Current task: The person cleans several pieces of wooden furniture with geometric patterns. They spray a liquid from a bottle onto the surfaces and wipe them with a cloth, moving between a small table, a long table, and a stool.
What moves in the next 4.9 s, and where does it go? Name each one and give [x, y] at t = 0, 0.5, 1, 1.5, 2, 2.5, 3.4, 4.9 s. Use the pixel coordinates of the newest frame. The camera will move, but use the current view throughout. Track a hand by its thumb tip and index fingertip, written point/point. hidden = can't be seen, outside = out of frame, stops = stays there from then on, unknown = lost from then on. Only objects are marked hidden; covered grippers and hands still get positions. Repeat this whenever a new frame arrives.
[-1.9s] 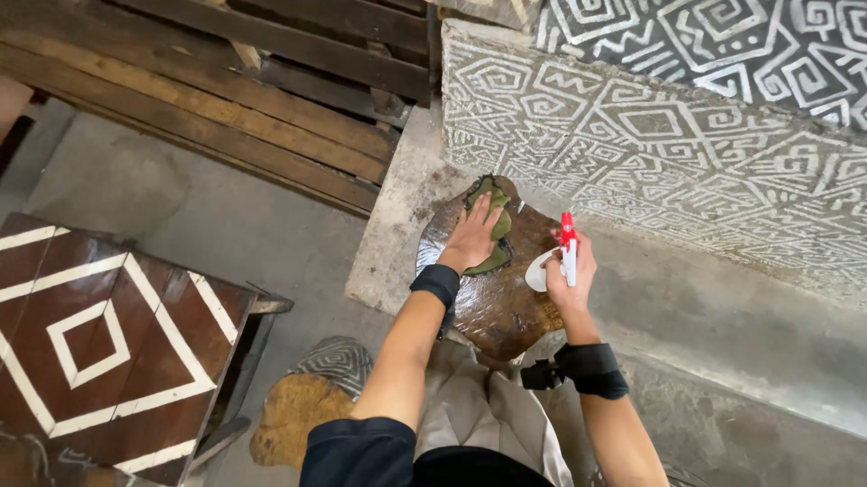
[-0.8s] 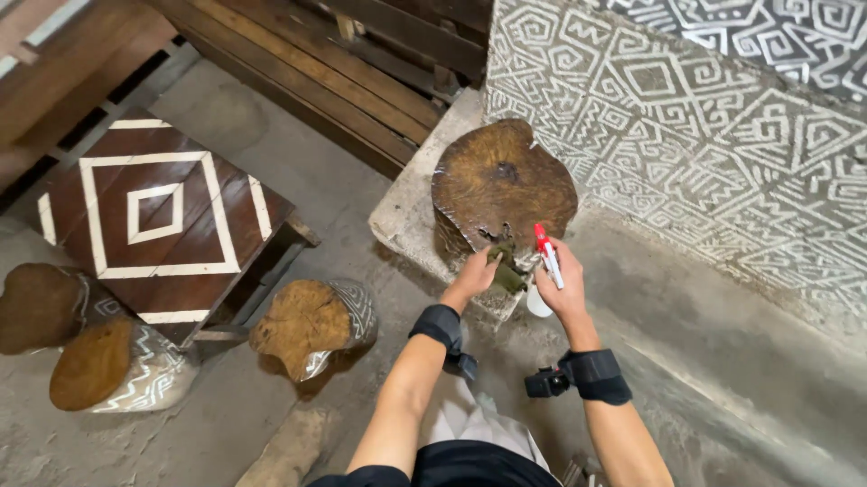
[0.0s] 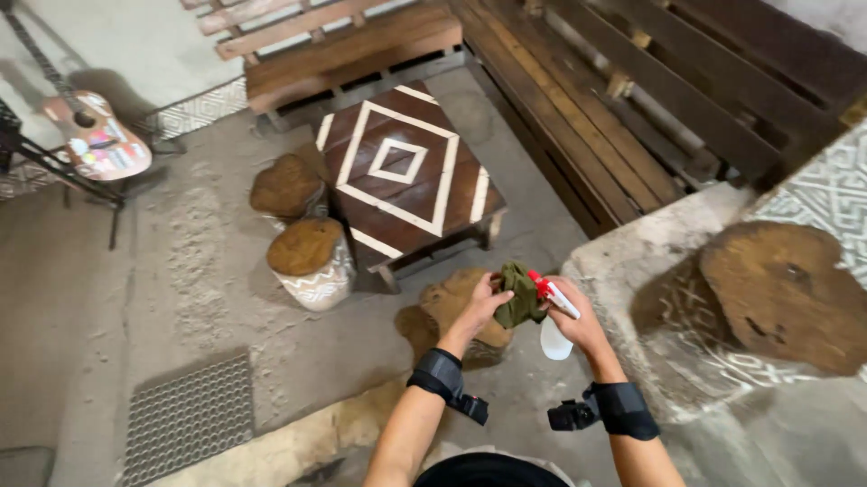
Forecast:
olive green cloth: [518, 295] [372, 268] [243, 221] [101, 185] outside outside outside outside
white spray bottle with red nozzle: [555, 318] [393, 288] [267, 234] [126, 209] outside outside outside outside
left hand: [511, 291]/[506, 272] [370, 265]/[376, 253] [239, 236]/[230, 227] [142, 211]/[97, 193] outside outside outside outside
right hand: [546, 302]/[542, 279] [385, 281]/[366, 256] [256, 234]/[247, 220] [105, 213]/[108, 191] outside outside outside outside

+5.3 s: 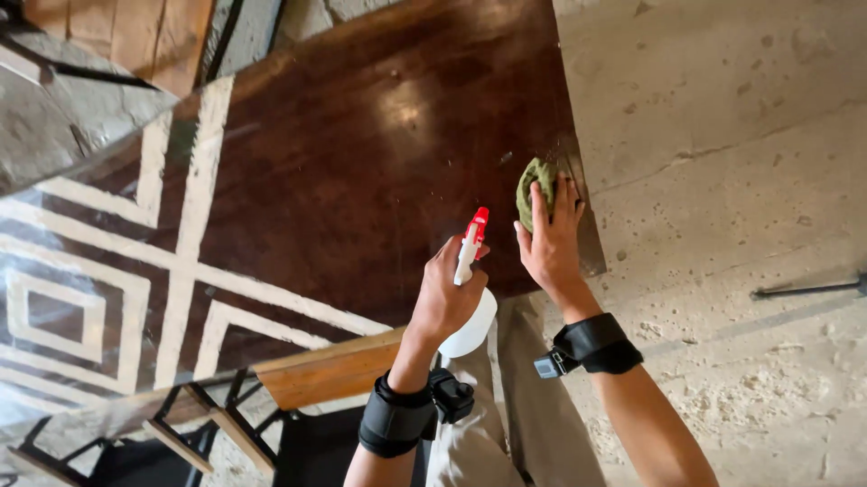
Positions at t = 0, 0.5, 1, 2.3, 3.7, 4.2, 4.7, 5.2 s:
olive green cloth: [539, 193] [512, 95] [518, 184] [499, 201] [326, 78] outside [391, 48] [473, 88]
white spray bottle with red nozzle: [469, 287] [436, 215] [454, 210] [437, 265] [318, 212] [345, 221] [324, 241] [376, 284]
left hand: [474, 271]/[476, 241] [443, 197]/[447, 170] [460, 198]/[466, 165] [446, 244]/[443, 219] [320, 196]/[317, 170] [348, 205]/[346, 177] [327, 225]/[324, 200] [376, 269]/[373, 243]
right hand: [517, 221]/[538, 181] [491, 126]/[507, 73] [504, 218]/[512, 178] [493, 227]/[493, 191] [336, 120]/[309, 67] [486, 14]/outside [390, 100]/[377, 41] [478, 121]/[477, 74]

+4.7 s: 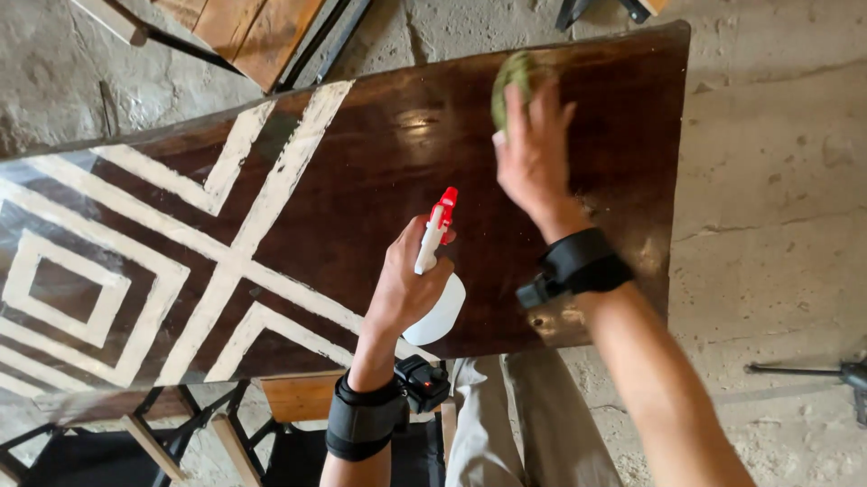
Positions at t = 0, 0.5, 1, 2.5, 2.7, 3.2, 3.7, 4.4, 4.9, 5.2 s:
olive green cloth: [519, 91] [588, 144] [574, 141] [525, 213] [426, 259] [644, 187] [497, 268] [643, 286] [431, 316] [467, 314]
white spray bottle with red nozzle: [433, 273] [472, 325] [474, 339] [453, 402] [441, 412] [479, 404] [444, 417] [475, 433] [445, 449] [461, 448]
left hand: [439, 258]/[442, 232] [475, 309]/[477, 282] [478, 324]/[480, 296] [456, 391]/[458, 367] [445, 401]/[445, 371] [486, 393]/[484, 366] [448, 404]/[452, 377] [480, 422]/[485, 400] [449, 440]/[448, 402] [464, 435]/[465, 406]
right hand: [497, 137]/[514, 83] [580, 175]/[599, 132] [540, 173]/[574, 129] [505, 244]/[519, 216] [425, 287]/[420, 259] [625, 217]/[649, 188] [483, 295]/[490, 269] [622, 308]/[642, 285] [436, 335]/[427, 317] [477, 328]/[462, 309]

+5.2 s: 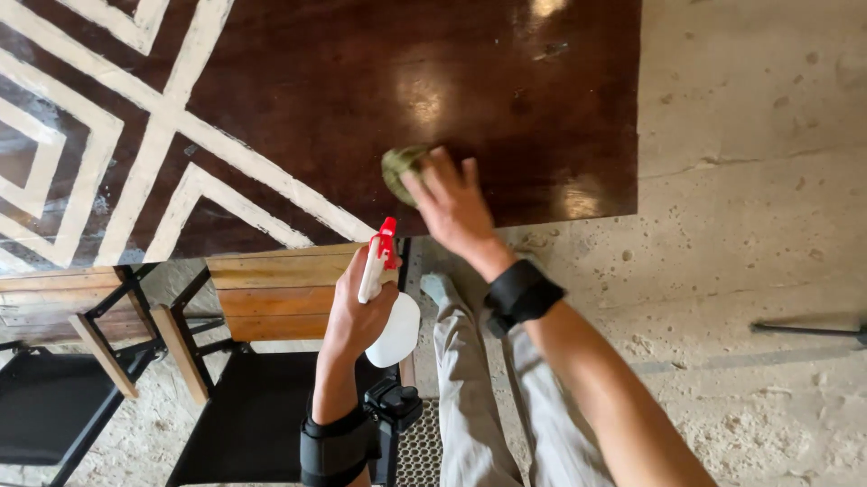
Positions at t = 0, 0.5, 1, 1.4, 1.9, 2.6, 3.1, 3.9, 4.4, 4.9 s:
olive green cloth: [409, 174] [632, 119] [463, 143] [253, 185] [343, 156] [627, 82] [444, 60] [408, 8] outside outside
white spray bottle with red nozzle: [385, 298] [424, 285] [300, 293] [206, 323] [277, 316] [382, 266] [296, 221] [333, 143] [394, 48] [359, 76]
left hand: [388, 285]/[391, 253] [427, 274]/[432, 246] [306, 281]/[308, 249] [212, 316]/[208, 281] [281, 306]/[279, 269] [385, 252]/[389, 224] [303, 214]/[304, 172] [339, 136]/[332, 93] [400, 40]/outside [360, 74]/[369, 37]
right hand: [422, 196]/[401, 163] [600, 149]/[629, 113] [439, 173]/[456, 137] [255, 222]/[235, 186] [355, 184]/[343, 150] [602, 116]/[630, 77] [421, 100]/[432, 52] [422, 38]/outside outside outside

